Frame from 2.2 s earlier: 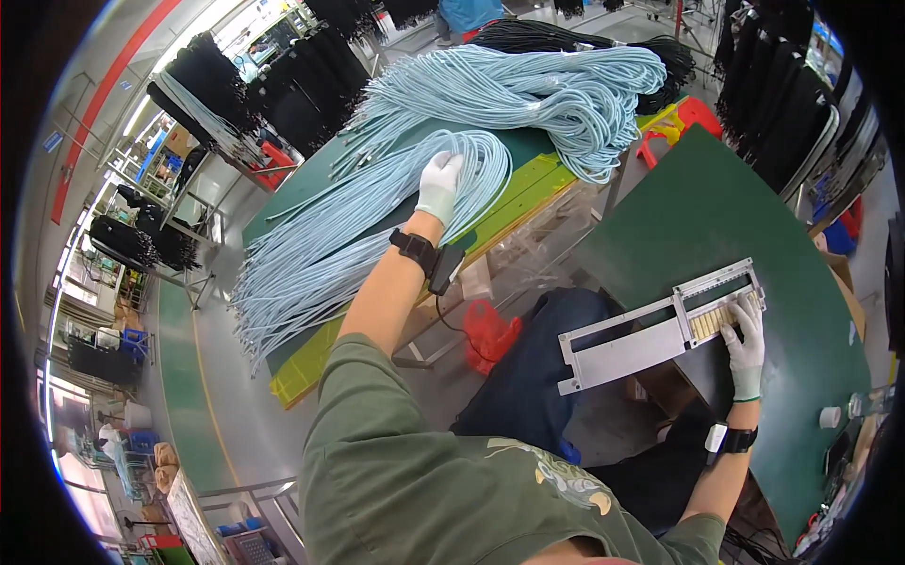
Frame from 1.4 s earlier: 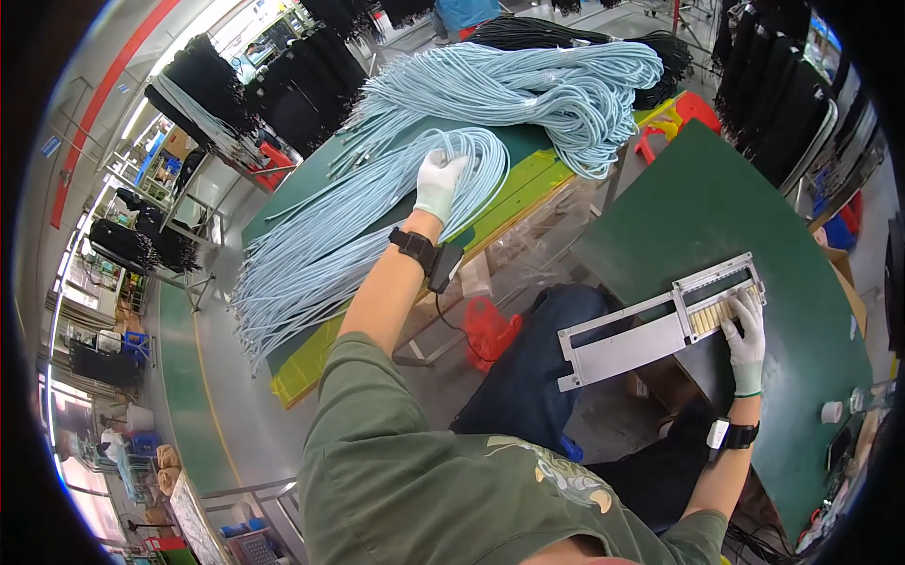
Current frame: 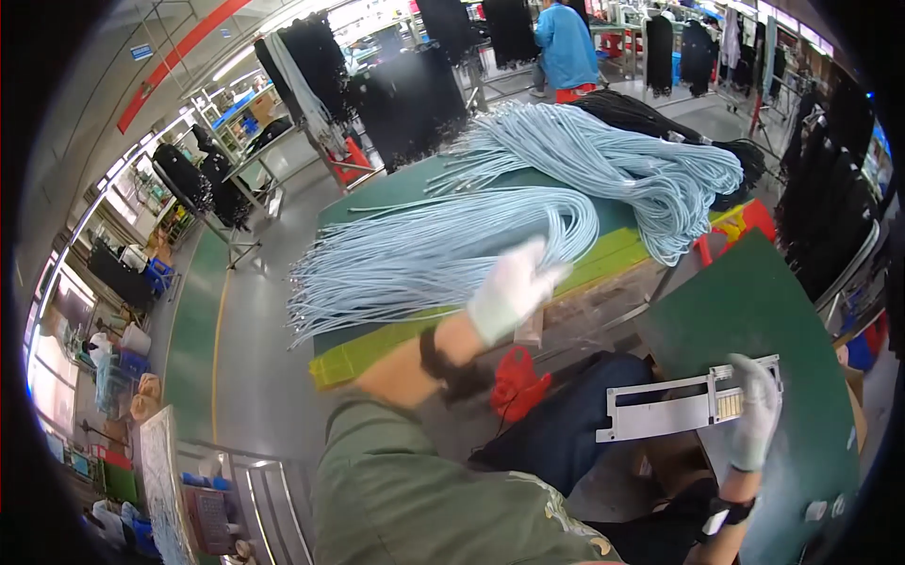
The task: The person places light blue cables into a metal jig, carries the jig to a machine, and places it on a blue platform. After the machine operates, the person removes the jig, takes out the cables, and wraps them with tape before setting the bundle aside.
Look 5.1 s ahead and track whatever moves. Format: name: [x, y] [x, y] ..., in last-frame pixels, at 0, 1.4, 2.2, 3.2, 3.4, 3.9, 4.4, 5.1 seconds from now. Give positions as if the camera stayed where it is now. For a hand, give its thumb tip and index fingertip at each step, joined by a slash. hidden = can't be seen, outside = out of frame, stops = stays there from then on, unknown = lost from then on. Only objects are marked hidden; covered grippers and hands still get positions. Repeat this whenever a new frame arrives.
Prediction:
bunch of light blue cables: [445, 243] [518, 280] [622, 314] [772, 530] [764, 522] [766, 520] [771, 507] [772, 498]
left hand: [559, 269]/[547, 265] [296, 216]/[295, 208] [379, 132]/[375, 127] [739, 417]/[736, 417] [731, 404]/[734, 399] [671, 389]/[684, 367] [661, 403]/[673, 373] [700, 375]/[713, 353]
right hand: [746, 378]/[736, 360] [732, 339]/[696, 340] [793, 409]/[779, 409] [741, 440]/[755, 430] [740, 436]/[748, 433] [747, 438]/[754, 436] [749, 436]/[759, 427] [752, 409]/[756, 405]

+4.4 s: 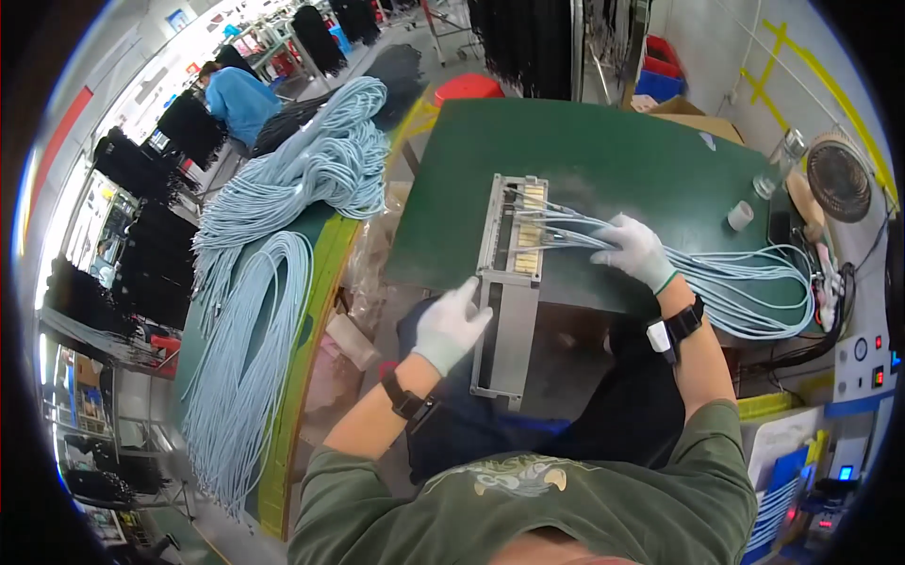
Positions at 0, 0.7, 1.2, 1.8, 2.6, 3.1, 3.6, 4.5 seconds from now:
bunch of light blue cables: [693, 275] [683, 271] [684, 265] [671, 273] [658, 274] [661, 272] stops
left hand: [486, 313]/[474, 281] [498, 259]/[492, 232] [513, 274]/[508, 268] [492, 273]/[485, 272] [479, 266]/[481, 260] [498, 270]/[499, 258] [522, 284]/[517, 269] [477, 254]/[478, 248]
right hand: [602, 252]/[603, 237] [576, 234]/[578, 227] [527, 277]/[528, 267] [542, 278]/[544, 267] [552, 266]/[555, 263] [550, 263]/[549, 261] [524, 240]/[524, 232] [556, 258]/[557, 256]

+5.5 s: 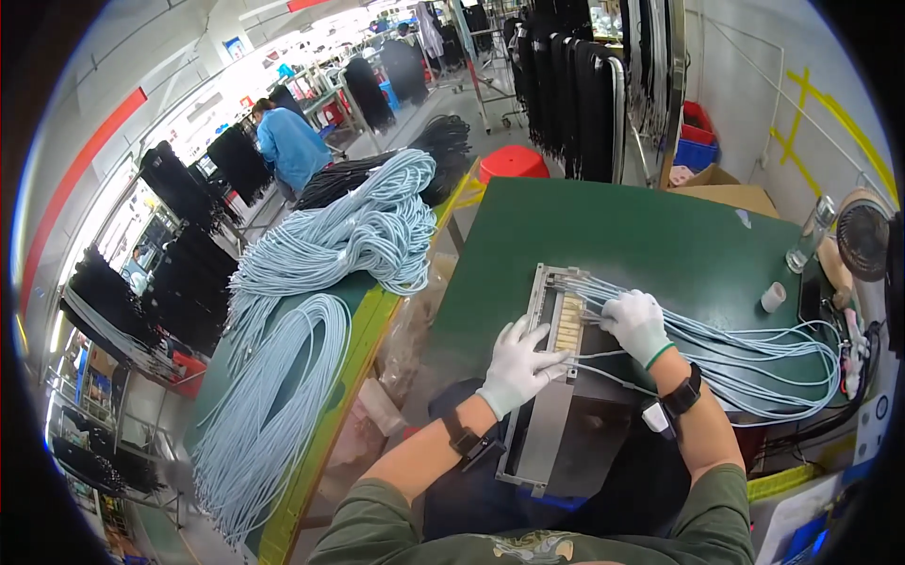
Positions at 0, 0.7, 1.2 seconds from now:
left hand: [563, 368]/[564, 351] [541, 342]/[534, 342] [517, 326]/[514, 324]
right hand: [605, 322]/[609, 318] [565, 348]/[567, 342] [591, 335]/[592, 329]

